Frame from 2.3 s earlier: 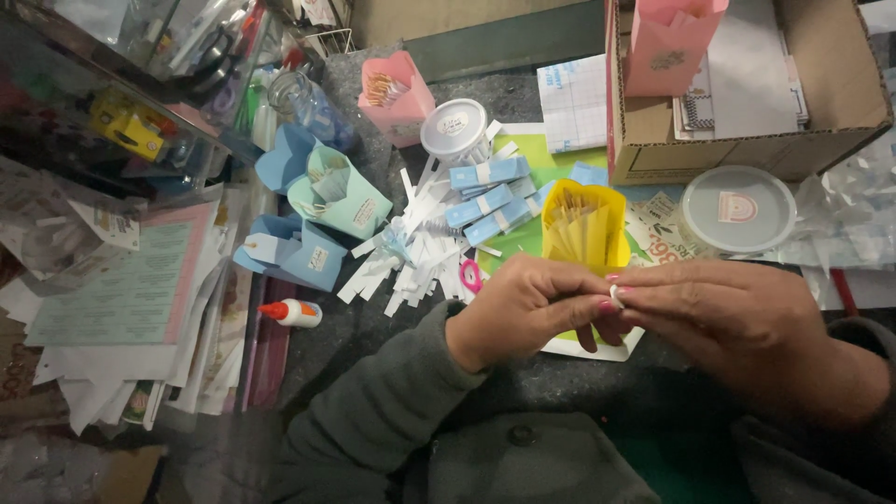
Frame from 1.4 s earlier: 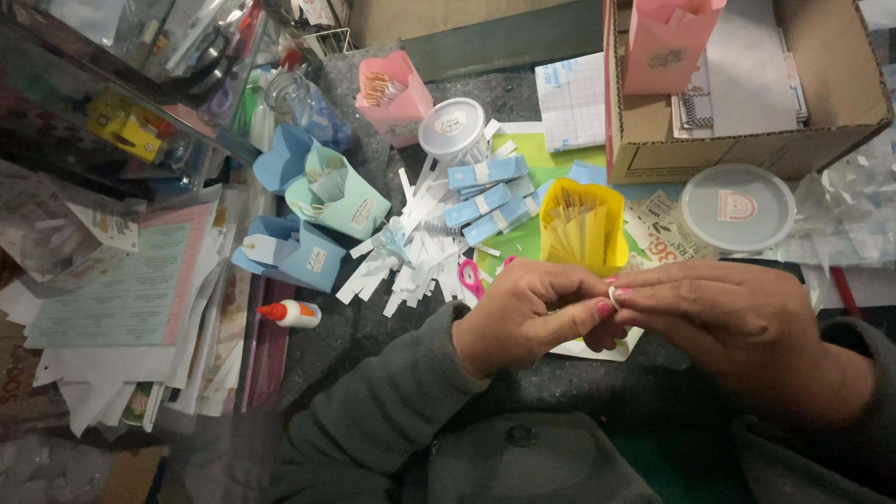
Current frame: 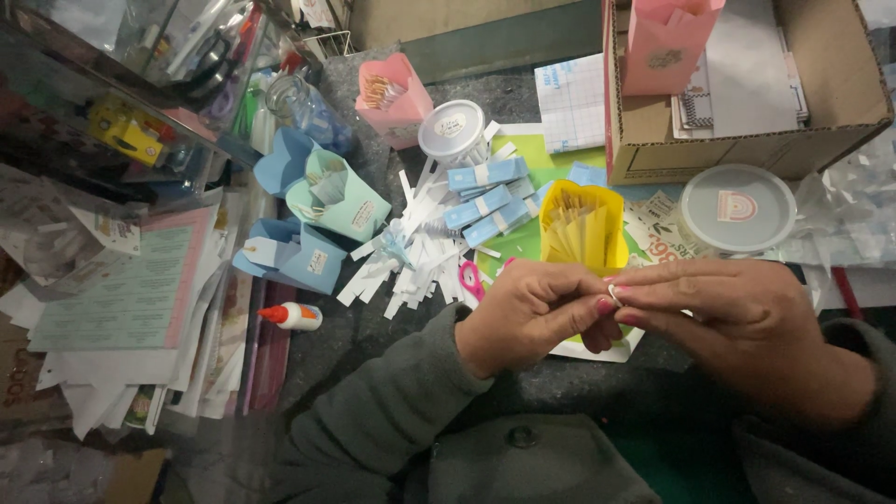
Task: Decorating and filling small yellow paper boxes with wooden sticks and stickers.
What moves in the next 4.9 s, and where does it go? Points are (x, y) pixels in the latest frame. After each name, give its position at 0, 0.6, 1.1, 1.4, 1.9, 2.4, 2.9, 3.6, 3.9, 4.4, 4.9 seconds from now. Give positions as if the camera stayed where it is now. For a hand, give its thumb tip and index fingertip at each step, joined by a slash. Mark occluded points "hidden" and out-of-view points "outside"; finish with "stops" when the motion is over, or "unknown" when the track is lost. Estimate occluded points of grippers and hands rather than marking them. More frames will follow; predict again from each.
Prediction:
small sticker: (615, 294) (612, 291) (614, 296) (615, 299) (618, 305) (623, 314) (620, 310) (618, 311) (615, 315) (614, 295) (616, 289)
left hand: (601, 304)/(616, 315) (601, 297)/(611, 310) (607, 312)/(609, 315) (610, 324)/(610, 318) (613, 325)/(602, 328) (609, 331)/(614, 336) (616, 350)/(612, 336) (604, 330)/(612, 334) (601, 330)/(601, 336) (594, 317)/(604, 321) (601, 305)/(614, 300)
right hand: (636, 324)/(624, 292) (641, 315)/(620, 285) (643, 315)/(624, 299) (643, 317)/(628, 308) (643, 311)/(627, 313) (644, 324)/(646, 326) (643, 322)/(644, 322) (642, 322)/(643, 319) (634, 333)/(622, 312) (651, 323)/(640, 295) (638, 320)/(630, 291)

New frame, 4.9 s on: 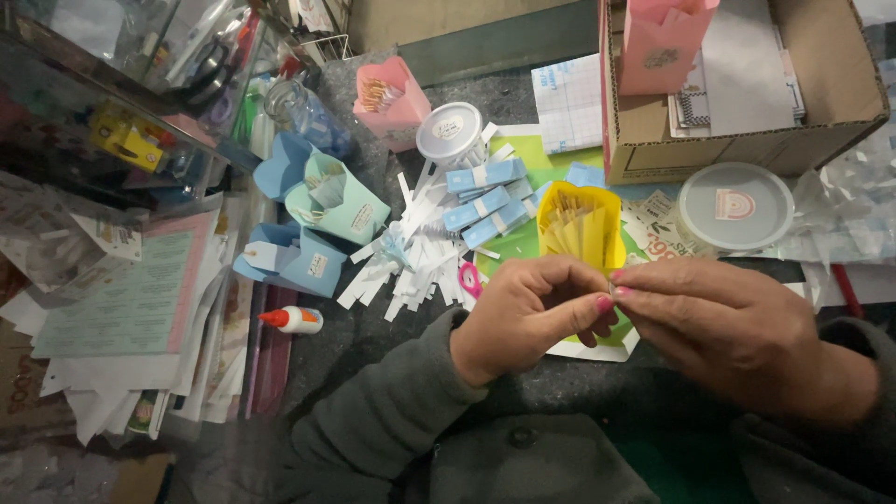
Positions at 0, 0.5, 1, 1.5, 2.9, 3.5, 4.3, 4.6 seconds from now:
left hand: (597, 306)/(610, 302) (594, 298)/(610, 293) (595, 299)/(610, 292) (594, 298)/(607, 294) (592, 293)/(604, 292) (595, 298)/(603, 292) (609, 314)/(610, 297) (610, 320)/(609, 302)
right hand: (634, 320)/(625, 292) (636, 315)/(623, 287) (639, 315)/(625, 285) (637, 315)/(622, 283) (635, 315)/(617, 285) (632, 316)/(617, 288) (635, 305)/(621, 292) (635, 300)/(620, 295)

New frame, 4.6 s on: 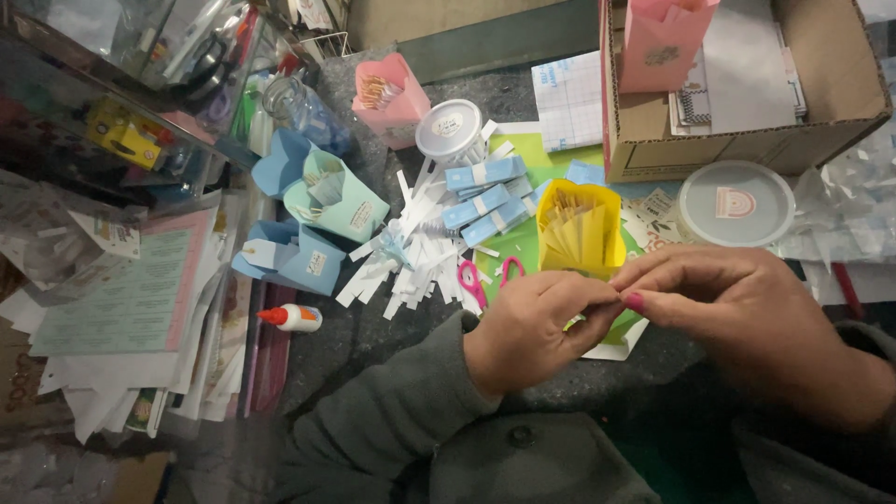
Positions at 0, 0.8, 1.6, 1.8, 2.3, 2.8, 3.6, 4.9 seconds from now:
left hand: (613, 318)/(612, 300) (613, 322)/(612, 305) (601, 301)/(602, 287) (606, 303)/(611, 286) (605, 304)/(614, 295) (603, 302)/(608, 292) (610, 307)/(610, 292) (617, 316)/(616, 298)
right hand: (638, 298)/(622, 293) (643, 301)/(628, 299) (644, 312)/(618, 292) (641, 318)/(624, 285) (640, 314)/(630, 283) (641, 318)/(628, 288) (643, 306)/(624, 294) (649, 303)/(643, 310)

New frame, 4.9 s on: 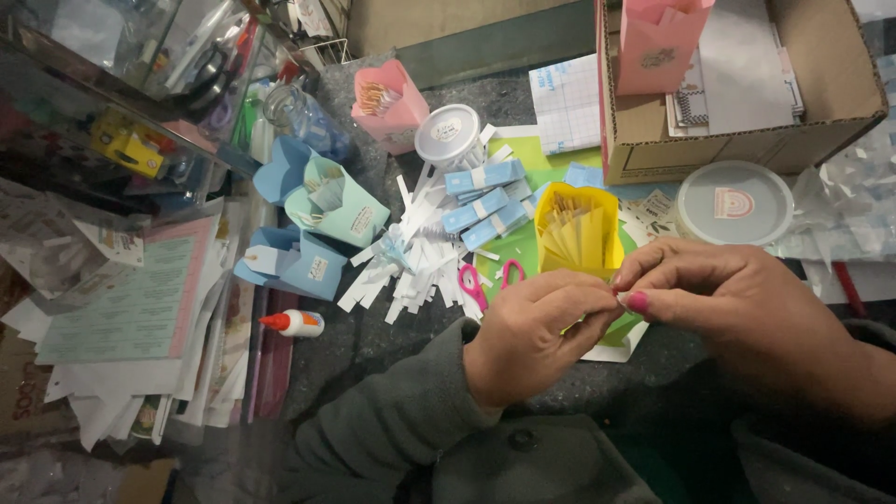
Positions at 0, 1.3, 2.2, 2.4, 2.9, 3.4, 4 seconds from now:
small sticker: (622, 298) (641, 289) (609, 291) (621, 284) (620, 284) (668, 246) (689, 213)
left hand: (613, 319)/(612, 301) (613, 372)/(625, 354) (611, 305)/(601, 287) (588, 299)/(589, 286) (584, 297)/(614, 285) (576, 271)/(539, 197) (581, 284)/(582, 196)
right hand: (645, 306)/(639, 313) (657, 289)/(668, 303) (643, 295)/(622, 292) (653, 296)/(631, 291) (647, 306)/(639, 301) (689, 259)/(695, 262) (712, 219)/(707, 232)

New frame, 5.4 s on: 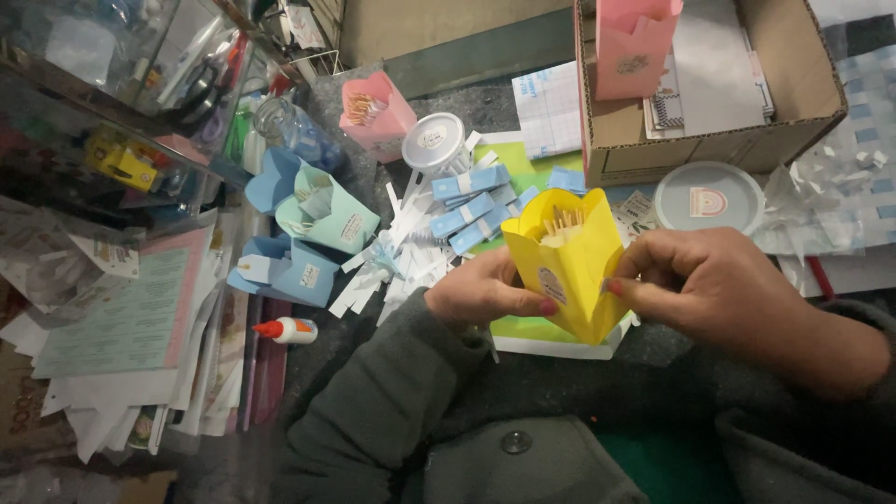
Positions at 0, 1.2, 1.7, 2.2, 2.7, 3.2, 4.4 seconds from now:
yellow paper box of wooden sticks: (571, 266) (550, 256) (551, 250) (555, 254) (559, 261) stops
small sticker: (606, 283) (589, 279) (579, 285) (586, 270) hidden hidden (572, 277)
left hand: (549, 306)/(581, 264) (546, 268)/(510, 174) (575, 297)/(555, 278) (565, 291)/(546, 289) (565, 293)/(547, 294) (569, 289)/(554, 288) (566, 277)/(549, 268)
right hand: (609, 294)/(621, 295) (595, 295)/(590, 275) (589, 295)/(581, 276) (591, 283)/(595, 270) (583, 291)/(585, 256) (580, 295)/(585, 246) (576, 328)/(598, 239)

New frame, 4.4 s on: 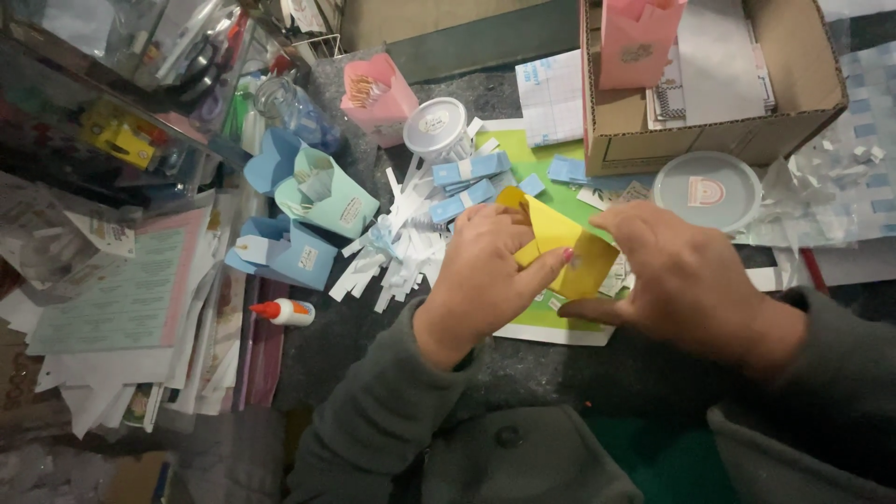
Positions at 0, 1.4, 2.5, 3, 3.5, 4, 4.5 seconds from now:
yellow paper box of wooden sticks: (560, 244) (574, 210) (610, 202) (618, 213) (589, 188) (545, 164) (562, 184)
small sticker: (573, 260) hidden hidden (563, 232) hidden hidden hidden
left hand: (566, 260)/(549, 252) (590, 248)/(542, 176) (592, 265)/(553, 194) (594, 271)/(548, 184) (576, 248)/(552, 189) (552, 219)/(509, 174) (563, 238)/(518, 186)
right hand: (574, 312)/(599, 222) (606, 276)/(640, 158) (666, 196)/(653, 181) (666, 192)/(649, 181) (701, 160)/(682, 113) (666, 203)/(658, 169) (657, 256)/(656, 259)

